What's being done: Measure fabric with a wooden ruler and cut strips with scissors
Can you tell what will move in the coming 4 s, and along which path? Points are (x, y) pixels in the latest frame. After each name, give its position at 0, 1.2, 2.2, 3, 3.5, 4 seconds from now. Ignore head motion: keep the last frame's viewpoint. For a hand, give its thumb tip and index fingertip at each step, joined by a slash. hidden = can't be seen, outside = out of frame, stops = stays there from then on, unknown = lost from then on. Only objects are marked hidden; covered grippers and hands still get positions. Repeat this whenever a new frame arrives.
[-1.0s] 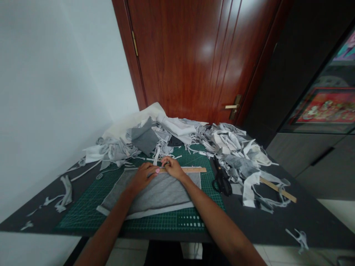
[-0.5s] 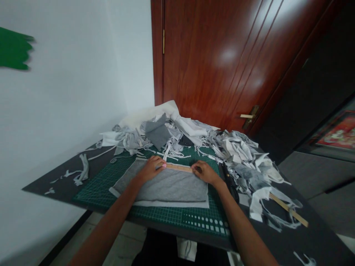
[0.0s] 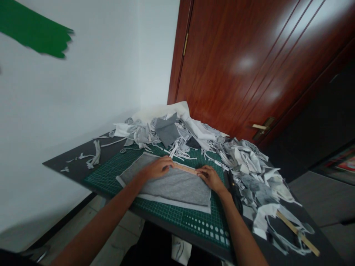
wooden ruler: (183, 168) (173, 164) (168, 163) stops
pink tailor's chalk: (170, 163) (152, 160) (152, 160) (152, 160) (150, 156) (153, 156)
left hand: (168, 166)/(173, 168) (177, 181)/(187, 183) (177, 181)/(186, 183) (176, 182)/(185, 185) (150, 154)/(149, 154) (151, 156)/(149, 159)
right hand: (198, 174)/(195, 171) (191, 171)/(188, 170) (183, 168)/(180, 168) (178, 167)/(177, 166) stops

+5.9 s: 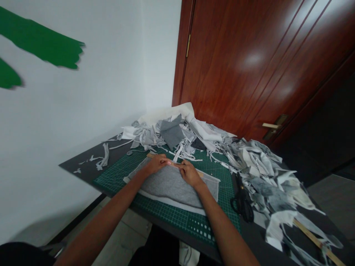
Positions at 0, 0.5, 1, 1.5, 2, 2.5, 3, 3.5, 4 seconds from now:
pink tailor's chalk: (169, 163) (165, 161) (160, 160) (155, 158) (147, 155) (164, 162) (172, 168) (181, 164) (178, 166)
left hand: (171, 162)/(168, 166) (167, 161)/(165, 164) (162, 159)/(161, 162) (157, 158)/(156, 156) (150, 155)/(149, 150) (165, 162)/(165, 162) (174, 167)/(170, 168) (162, 162)/(167, 162) (162, 161)/(163, 156)
right hand: (181, 168)/(173, 164) (178, 169)/(173, 165) (179, 169)/(174, 165) (178, 170)/(173, 165) (179, 169)/(173, 165) (178, 169)/(174, 163) (172, 170)/(171, 168) (180, 163)/(179, 163) (177, 166)/(178, 166)

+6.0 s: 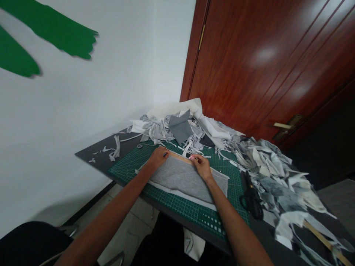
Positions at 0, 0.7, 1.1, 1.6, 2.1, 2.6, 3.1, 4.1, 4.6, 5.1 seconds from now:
wooden ruler: (185, 160) (186, 160) (187, 160) (185, 160) (185, 159) (187, 159) (184, 159) (183, 158) (185, 158) (192, 164)
pink tailor's chalk: (191, 158) (170, 154) (169, 154) (181, 158) (180, 156) (172, 154) (187, 160) (186, 161) (192, 158) (200, 165)
gray fabric piece with white edge: (181, 179) (181, 179) (181, 179) (181, 179) (181, 179) (181, 179) (181, 179) (181, 179) (182, 176) (189, 184)
right hand: (191, 157)/(190, 157) (169, 154)/(168, 154) (170, 154)/(168, 155) (182, 159)/(179, 161) (181, 157)/(178, 158) (173, 155)/(171, 156) (187, 161)/(184, 162) (186, 161)/(186, 162) (190, 157)/(190, 159) (199, 164)/(199, 166)

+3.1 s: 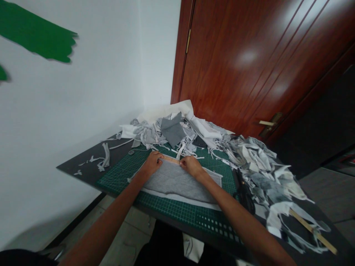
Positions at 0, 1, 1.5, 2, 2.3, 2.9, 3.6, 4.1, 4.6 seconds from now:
wooden ruler: (179, 162) (177, 161) (179, 162) (187, 167) (191, 169) stops
pink tailor's chalk: (181, 163) (180, 164) (186, 161) (194, 168) (199, 169) (199, 165) (166, 161) (168, 161) (176, 163)
gray fabric piece with white edge: (175, 181) (175, 181) (177, 180) (185, 187) (189, 189) stops
left hand: (165, 159)/(164, 155) (159, 160)/(163, 159) (160, 161)/(165, 160) (170, 169)/(174, 166) (178, 173)/(183, 167) (197, 181)/(198, 171) (200, 186)/(201, 171) (201, 185)/(200, 172) (201, 185)/(197, 173)
right hand: (181, 164)/(179, 166) (180, 164)/(180, 166) (184, 160)/(184, 162) (194, 167)/(193, 168) (198, 168)/(197, 170) (198, 164)/(197, 166) (166, 161)/(165, 162) (169, 162)/(167, 162) (177, 165)/(175, 165)

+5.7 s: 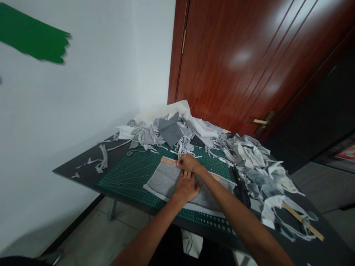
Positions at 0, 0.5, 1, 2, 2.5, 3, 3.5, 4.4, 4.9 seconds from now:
pink tailor's chalk: (178, 164) (172, 162) (162, 159) (170, 162) (168, 160) (190, 152) (188, 160) (173, 159) (174, 160)
left hand: (200, 182)/(195, 171) (200, 184)/(197, 171) (199, 183)/(197, 170) (199, 184)/(197, 171) (201, 183)/(199, 170) (186, 173)/(192, 168) (165, 165)/(169, 161) (161, 165)/(167, 160) (160, 165)/(166, 160)
right hand: (180, 166)/(177, 166) (169, 165)/(170, 161) (159, 162)/(160, 157) (169, 163)/(168, 164) (167, 162)/(166, 163) (189, 153)/(186, 155) (186, 160)/(186, 162) (171, 160)/(172, 161) (171, 161)/(172, 162)

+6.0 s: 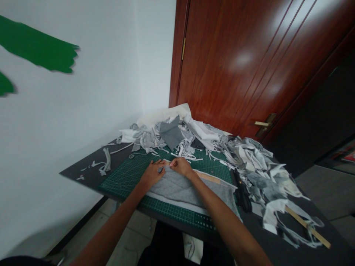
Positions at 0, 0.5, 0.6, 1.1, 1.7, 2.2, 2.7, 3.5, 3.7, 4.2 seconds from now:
pink tailor's chalk: (171, 166) (181, 167) (176, 166) (164, 164) (167, 165) (174, 166) (167, 164) (169, 165) (177, 167) (181, 162)
left hand: (163, 170)/(168, 165) (163, 169)/(167, 164) (163, 169)/(166, 162) (163, 170)/(161, 156) (164, 169)/(164, 159) (163, 169)/(166, 162) (163, 169)/(165, 162) (163, 169)/(166, 162) (163, 169)/(165, 161) (176, 175)/(180, 168)
right hand: (171, 168)/(170, 168) (180, 170)/(180, 170) (176, 167)/(175, 168) (164, 164)/(163, 164) (168, 166)/(166, 166) (174, 168)/(173, 168) (168, 167)/(167, 166) (170, 167)/(169, 167) (175, 168)/(176, 169) (178, 160)/(179, 163)

